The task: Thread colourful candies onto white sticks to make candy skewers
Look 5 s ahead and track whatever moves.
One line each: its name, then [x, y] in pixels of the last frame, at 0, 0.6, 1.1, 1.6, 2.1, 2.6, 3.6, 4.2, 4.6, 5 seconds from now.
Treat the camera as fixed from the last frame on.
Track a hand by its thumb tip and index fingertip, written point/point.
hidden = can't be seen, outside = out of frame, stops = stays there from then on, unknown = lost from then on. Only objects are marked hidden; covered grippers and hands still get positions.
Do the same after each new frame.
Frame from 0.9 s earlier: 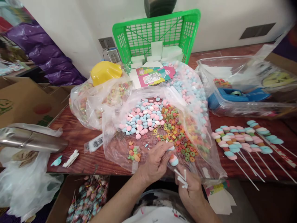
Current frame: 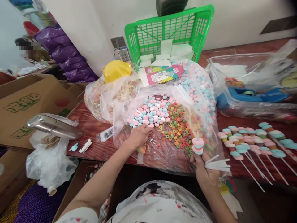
pink and blue candy skewer: [198, 147] [190, 149] [179, 150] [177, 150] [180, 147] [183, 146] [183, 150] [180, 150] [173, 151] [172, 154]
bunch of white sticks: [216, 165] [203, 171] [183, 168] [180, 161] [188, 158] [197, 160] [198, 167] [194, 169] [182, 171] [180, 177]
left hand: [151, 131]/[152, 132] [160, 127]/[161, 127] [163, 132]/[162, 132] [169, 145]/[168, 142] [175, 141]/[178, 146] [171, 141]/[174, 142] [147, 128]/[151, 130] [153, 130]/[154, 129] [153, 140]/[153, 135] [154, 143]/[154, 138]
right hand: [196, 154]/[193, 160] [192, 158]/[189, 160] [187, 160]/[179, 153] [189, 166]/[177, 153] [186, 158]/[176, 152] [187, 159]/[183, 161] [187, 160]/[182, 160] [186, 159]/[181, 160] [183, 162]/[175, 158] [186, 166]/[177, 156]

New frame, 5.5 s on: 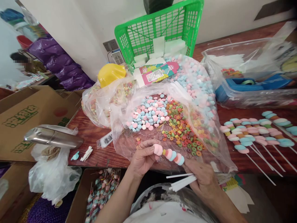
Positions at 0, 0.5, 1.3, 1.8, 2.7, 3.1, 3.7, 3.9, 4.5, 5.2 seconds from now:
pink and blue candy skewer: [172, 155] [170, 149] [167, 150] [167, 151] [168, 150] [168, 151] [175, 144] [177, 148] [214, 140] [274, 129]
bunch of white sticks: [183, 181] [177, 171] [173, 172] [174, 173] [176, 170] [170, 171] [185, 166] [188, 168] [184, 157] [180, 147]
left hand: [155, 148]/[157, 143] [160, 144]/[162, 136] [157, 141]/[158, 133] [160, 144]/[165, 138] [159, 140]/[164, 139] [161, 130]/[165, 135] [168, 124]/[174, 126] [170, 126]/[176, 128] [181, 164]/[187, 165] [147, 126]/[147, 129]
right hand: [187, 167]/[177, 160] [185, 163]/[176, 158] [187, 165]/[180, 169] [185, 170]/[177, 171] [189, 169]/[176, 164] [185, 171]/[170, 159] [191, 168]/[180, 166] [188, 166]/[178, 166] unknown

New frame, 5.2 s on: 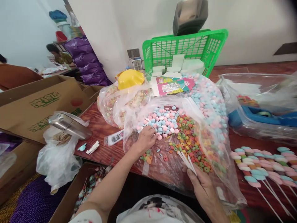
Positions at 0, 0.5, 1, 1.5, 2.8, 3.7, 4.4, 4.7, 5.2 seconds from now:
bunch of white sticks: [188, 162] [191, 164] [192, 163] [192, 165] [190, 170] [213, 168] [209, 168] [198, 168] [190, 172]
mostly pink candy skewer: hidden hidden hidden [179, 156] [179, 160] [197, 162] [196, 163] [190, 165] [185, 169]
left hand: [157, 134]/[156, 137] [153, 135]/[154, 137] [164, 140]/[164, 135] [174, 148]/[171, 140] [176, 156]/[179, 148] [172, 160]/[176, 158] [171, 144]/[173, 148] [176, 147]/[176, 146] [175, 155]/[171, 150]
right hand: [188, 170]/[181, 164] [190, 172]/[185, 165] [190, 171]/[187, 173] [192, 174]/[188, 172] [190, 180]/[184, 172] [198, 172]/[196, 175] [198, 173]/[196, 177] [196, 177]/[191, 173] [195, 182]/[187, 173]

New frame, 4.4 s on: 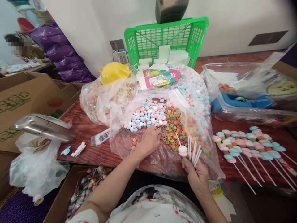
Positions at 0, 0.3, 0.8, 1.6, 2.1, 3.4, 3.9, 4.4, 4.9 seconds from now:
bunch of white sticks: [194, 154] [185, 155] [177, 159] [187, 161] [186, 153] [177, 161] [176, 161] [176, 156] [177, 157]
mostly pink candy skewer: [183, 151] [178, 153] [172, 157] [176, 160] [179, 153] [171, 154] stops
left hand: [160, 136]/[163, 140] [163, 138]/[164, 137] [162, 146]/[158, 141] [177, 158]/[169, 139] [150, 132]/[151, 135] [162, 143]/[159, 136] [161, 146]/[164, 144] [160, 141]/[156, 128] [162, 146]/[166, 139]
right hand: [185, 160]/[184, 163] [183, 163]/[179, 161] [182, 168]/[175, 160] [180, 167]/[177, 166] [182, 160]/[180, 163] [183, 165]/[176, 159] [185, 169]/[176, 160] [179, 163]/[172, 162] [177, 165]/[172, 166]

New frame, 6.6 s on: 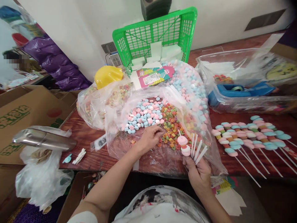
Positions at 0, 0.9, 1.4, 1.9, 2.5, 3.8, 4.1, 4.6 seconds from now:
bunch of white sticks: [198, 151] [177, 161] [178, 158] [179, 160] [196, 152] [188, 159] [186, 159] [184, 158]
mostly pink candy skewer: [184, 146] [168, 152] [169, 154] [171, 156] [180, 149] [176, 154] stops
left hand: [162, 134]/[164, 136] [158, 142]/[154, 137] [159, 146]/[153, 130] [168, 151]/[168, 149] [157, 124]/[156, 123] [145, 138]/[150, 134] [146, 135]/[150, 134] [152, 137]/[157, 138]
right hand: [186, 157]/[185, 161] [183, 165]/[176, 158] [180, 164]/[174, 161] [179, 163]/[172, 160] [183, 158]/[184, 168] [180, 162]/[181, 170] [180, 162]/[181, 171] [180, 163]/[179, 168]

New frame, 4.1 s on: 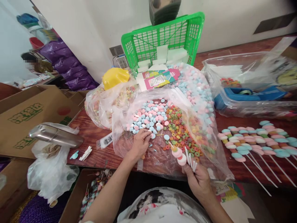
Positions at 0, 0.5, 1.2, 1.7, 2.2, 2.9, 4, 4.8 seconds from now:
bunch of white sticks: [191, 160] [189, 160] [185, 161] [175, 163] [175, 175] [180, 161] [192, 158] [184, 167]
mostly pink candy skewer: [180, 156] [179, 156] [176, 157] [169, 154] [164, 161] [169, 157] [178, 149] [176, 151]
left hand: [150, 135]/[154, 134] [157, 138]/[162, 139] [158, 140]/[159, 136] [160, 146]/[160, 142] [156, 149]/[162, 147] [163, 150]/[165, 142] [165, 139]/[168, 138] [174, 142]/[178, 142]
right hand: [184, 164]/[185, 173] [184, 164]/[183, 169] [185, 165]/[180, 163] [184, 166]/[177, 161] [176, 177]/[167, 176] [177, 169]/[173, 171] [188, 164]/[184, 164] [190, 166]/[179, 160]

